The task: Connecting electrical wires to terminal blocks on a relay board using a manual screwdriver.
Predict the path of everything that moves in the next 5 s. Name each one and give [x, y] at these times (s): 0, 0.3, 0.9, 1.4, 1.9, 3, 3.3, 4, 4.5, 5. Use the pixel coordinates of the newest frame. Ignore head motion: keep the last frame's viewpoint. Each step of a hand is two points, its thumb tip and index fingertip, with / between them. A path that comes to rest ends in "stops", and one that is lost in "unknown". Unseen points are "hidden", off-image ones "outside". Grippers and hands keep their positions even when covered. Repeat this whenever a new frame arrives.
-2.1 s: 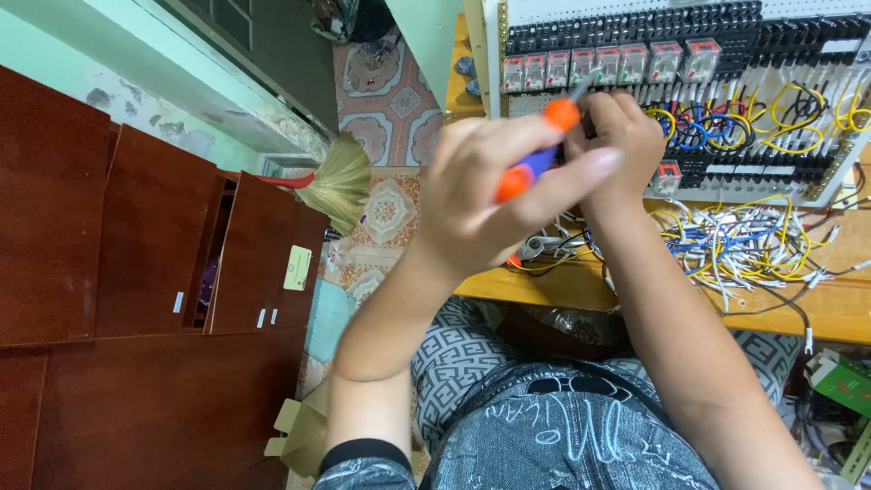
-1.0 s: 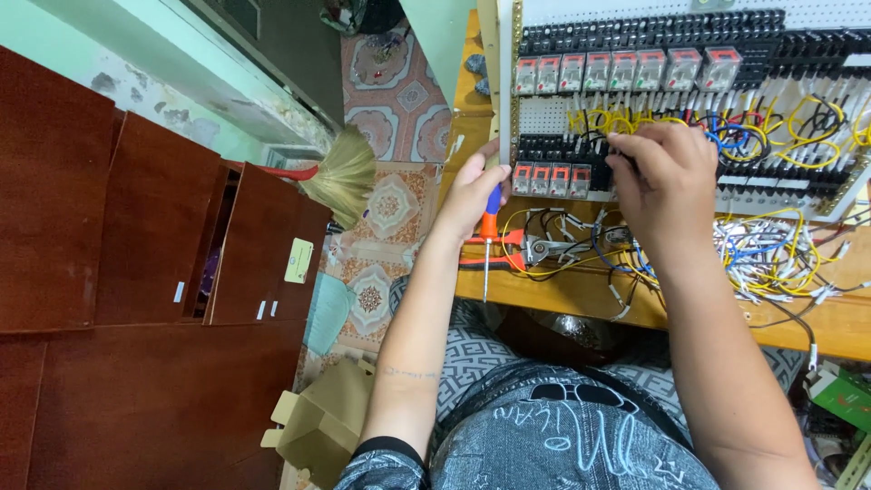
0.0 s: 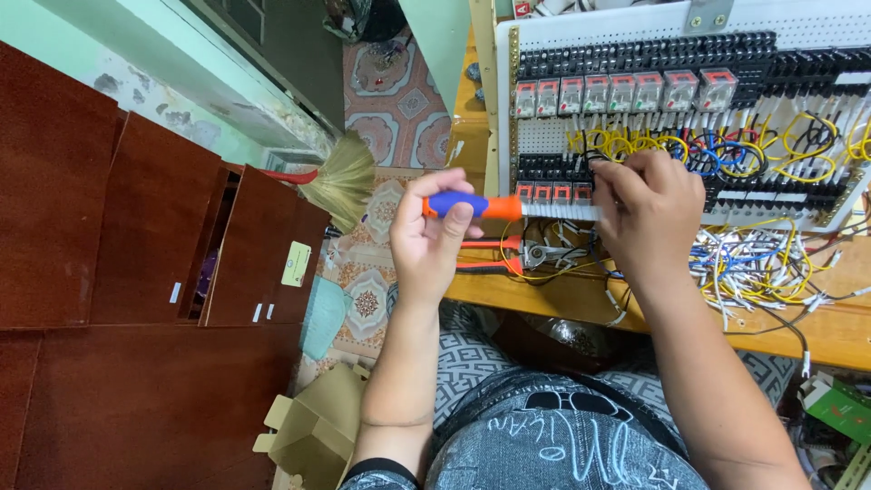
orange and blue screwdriver: [490, 207] [500, 217] [544, 226] [551, 224] [538, 252] [527, 335] [512, 333] [573, 299] [538, 244] [546, 152]
yellow wire with white ends: hidden hidden hidden hidden hidden [828, 239] [862, 214] [638, 276] [571, 263] [591, 162]
left hand: [464, 203]/[460, 176] [496, 232]/[487, 208] [551, 262]/[538, 240] [569, 243]/[583, 234] [519, 261]/[510, 247] [519, 275]/[529, 276] [503, 277]/[512, 278] [614, 315]/[615, 275] [569, 258]/[577, 244] [576, 147]/[573, 147]
right hand: [605, 174]/[596, 168] [581, 187]/[593, 162] [564, 192]/[592, 158] [564, 193]/[592, 159] [623, 244]/[634, 216] [797, 229]/[826, 215] outside [664, 270]/[665, 269] [585, 257]/[594, 236] [592, 181]/[608, 164]

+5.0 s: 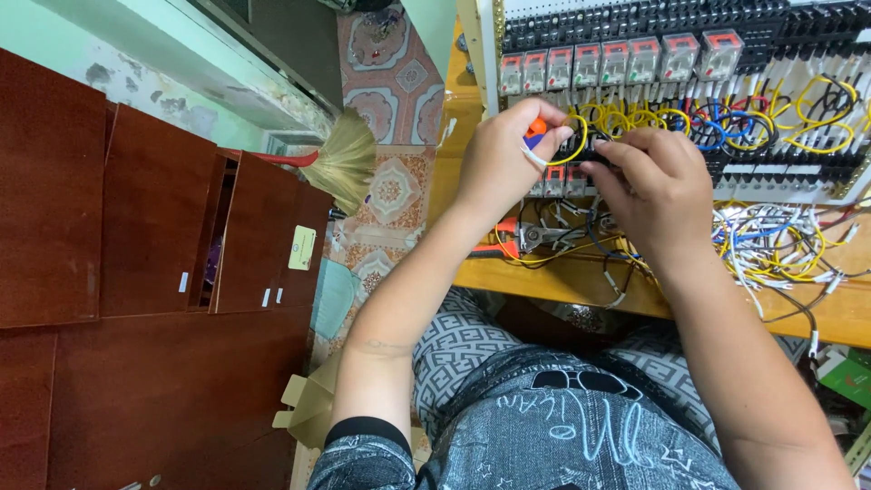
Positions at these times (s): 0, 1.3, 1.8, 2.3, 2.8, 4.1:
orange and blue screwdriver: [535, 133] [543, 139] [541, 143] [480, 178] [498, 194] [558, 225]
yellow wire with white ends: [582, 143] [595, 157] [593, 157] [575, 155] [573, 153] [586, 161]
left hand: [566, 127]/[564, 127] [566, 140]/[563, 143] [555, 145]/[562, 138] [499, 180]/[480, 121] [510, 215]/[477, 193] [599, 272]/[587, 247]
right hand: [585, 162]/[601, 144] [602, 154]/[602, 141] [574, 159]/[574, 123] [570, 167]/[580, 124] [580, 147]/[573, 131] [588, 132]/[564, 130]

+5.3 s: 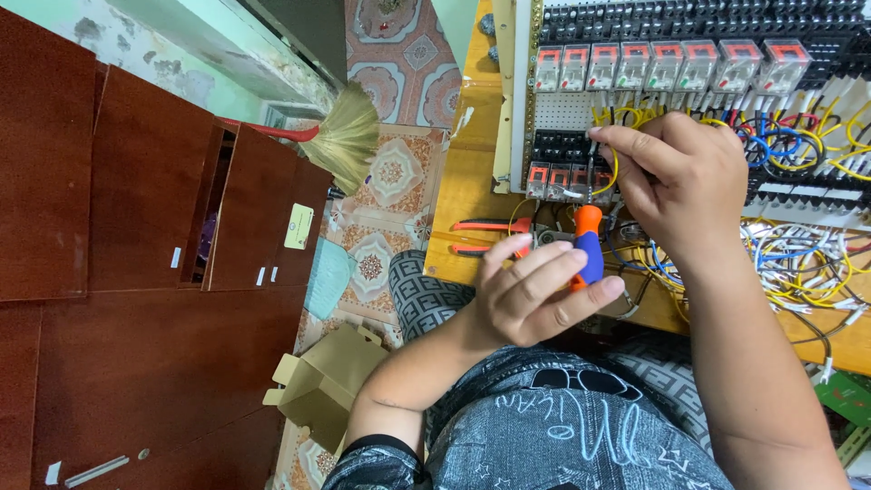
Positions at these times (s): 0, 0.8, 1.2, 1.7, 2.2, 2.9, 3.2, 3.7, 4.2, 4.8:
orange and blue screwdriver: [588, 237] [583, 228] [545, 278] [393, 271] [530, 214] [540, 156] [543, 142] [534, 125] [538, 132] [541, 131]
yellow wire with white ends: [615, 165] [616, 168] [620, 173] [594, 173] [590, 181] [578, 157] [581, 139] [579, 136] [588, 128] [582, 145]
left hand: [592, 269]/[615, 283] [596, 285]/[627, 269] [549, 301]/[535, 317] [411, 286]/[420, 269] [568, 208]/[559, 174] [566, 151]/[565, 148] [578, 129]/[571, 141] [562, 120]/[571, 110] [578, 119]/[579, 111] [568, 129]/[556, 156]
right hand: [620, 137]/[594, 134] [618, 139]/[595, 134] [616, 152]/[603, 139] [606, 162]/[610, 150] [602, 166]/[598, 153] [595, 160]/[594, 159] [599, 142]/[597, 145] [598, 133]/[603, 136] [600, 136]/[605, 140] [578, 148]/[602, 133]

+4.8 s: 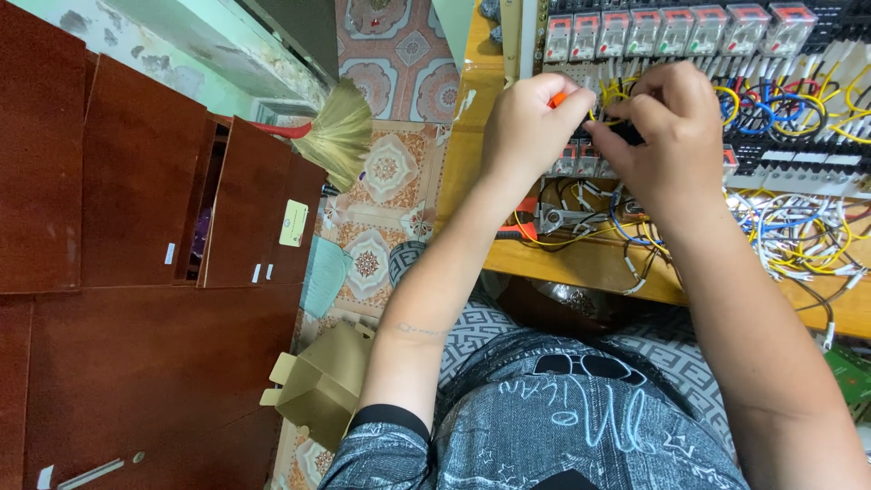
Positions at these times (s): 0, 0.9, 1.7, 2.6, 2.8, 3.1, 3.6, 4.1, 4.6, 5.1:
orange and blue screwdriver: [557, 101] [568, 97] [554, 105] [547, 112] [558, 113] [565, 124] [572, 119] [593, 118] [570, 109] [608, 89]
yellow wire with white ends: [596, 116] [610, 120] [599, 124] [635, 108] [633, 105] [634, 104] [635, 107] [645, 98] stops
left hand: [585, 97]/[571, 127] [588, 102]/[575, 108] [579, 99]/[563, 117] [547, 141]/[545, 118] [556, 149]/[555, 122] [560, 163]/[557, 135] [576, 149]/[580, 113] [658, 154]/[644, 108] [598, 122]/[628, 48] [639, 99]/[603, 63]
right hand: [590, 120]/[616, 104] [604, 117]/[608, 90] [590, 117]/[599, 91] [662, 123]/[658, 115] [656, 118]/[657, 121] [661, 116]/[660, 121] [662, 117]/[661, 118] [657, 117]/[658, 120] stops

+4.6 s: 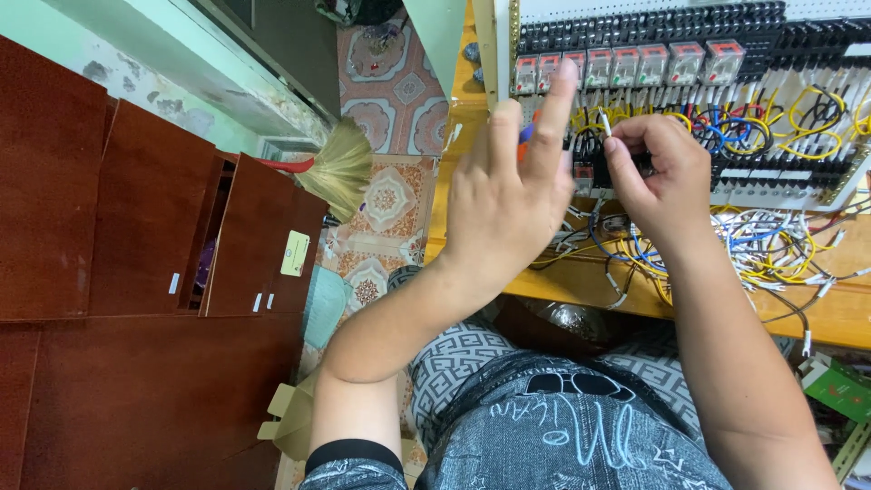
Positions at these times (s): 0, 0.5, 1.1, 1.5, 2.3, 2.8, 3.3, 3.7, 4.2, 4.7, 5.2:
orange and blue screwdriver: [528, 133] [557, 116] [551, 121] [521, 140] [557, 135] [555, 139] [399, 213] [571, 163] [547, 190] [546, 158] [582, 161]
yellow wire with white ends: [599, 127] [598, 126] [599, 129] [598, 130] [596, 128] [596, 128] [603, 123] [609, 145] [560, 138] [575, 132] [588, 125]
left hand: [556, 145]/[566, 81] [584, 123]/[550, 94] [542, 151]/[546, 66] [546, 164]/[570, 76] [570, 152]/[549, 89] [596, 154]/[541, 84] [414, 200]/[414, 197] [582, 166]/[591, 127] [557, 173]/[567, 162] [540, 160]/[548, 139] [583, 162]/[570, 156]
right hand: [612, 140]/[615, 144] [611, 144]/[614, 145] [611, 143]/[614, 147] [609, 143]/[612, 147] [607, 146]/[611, 148] [608, 146]/[611, 148] [631, 134]/[633, 129] [629, 146]/[621, 148] [576, 135]/[561, 132] [598, 134]/[591, 126] [598, 132]/[599, 117]

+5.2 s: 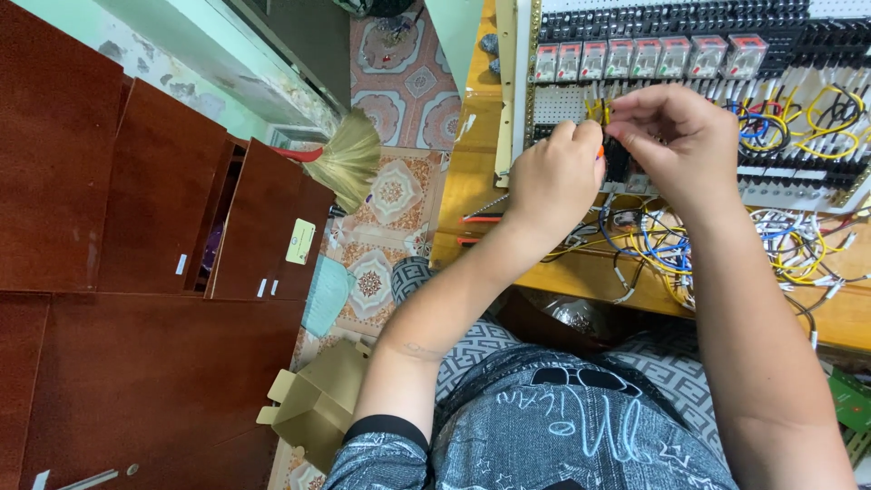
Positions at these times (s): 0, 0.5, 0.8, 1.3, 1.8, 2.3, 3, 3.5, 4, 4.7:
orange and blue screwdriver: [597, 154] [561, 131] [531, 121] [542, 121] [550, 111] stops
yellow wire with white ends: [606, 117] [597, 127] [586, 125] [575, 121] stops
left hand: [598, 155]/[586, 148] [589, 133]/[596, 128] [551, 109]/[556, 98] [571, 108]/[569, 114] [568, 113]/[572, 123] [569, 109]/[571, 120] [570, 109]/[570, 126] [566, 108]/[573, 111] [567, 109]/[576, 116] [572, 105]/[577, 108]
right hand: [616, 124]/[618, 108] [594, 147]/[586, 120] [592, 129]/[605, 119] [571, 123]/[580, 116] [577, 122]/[583, 119] stops

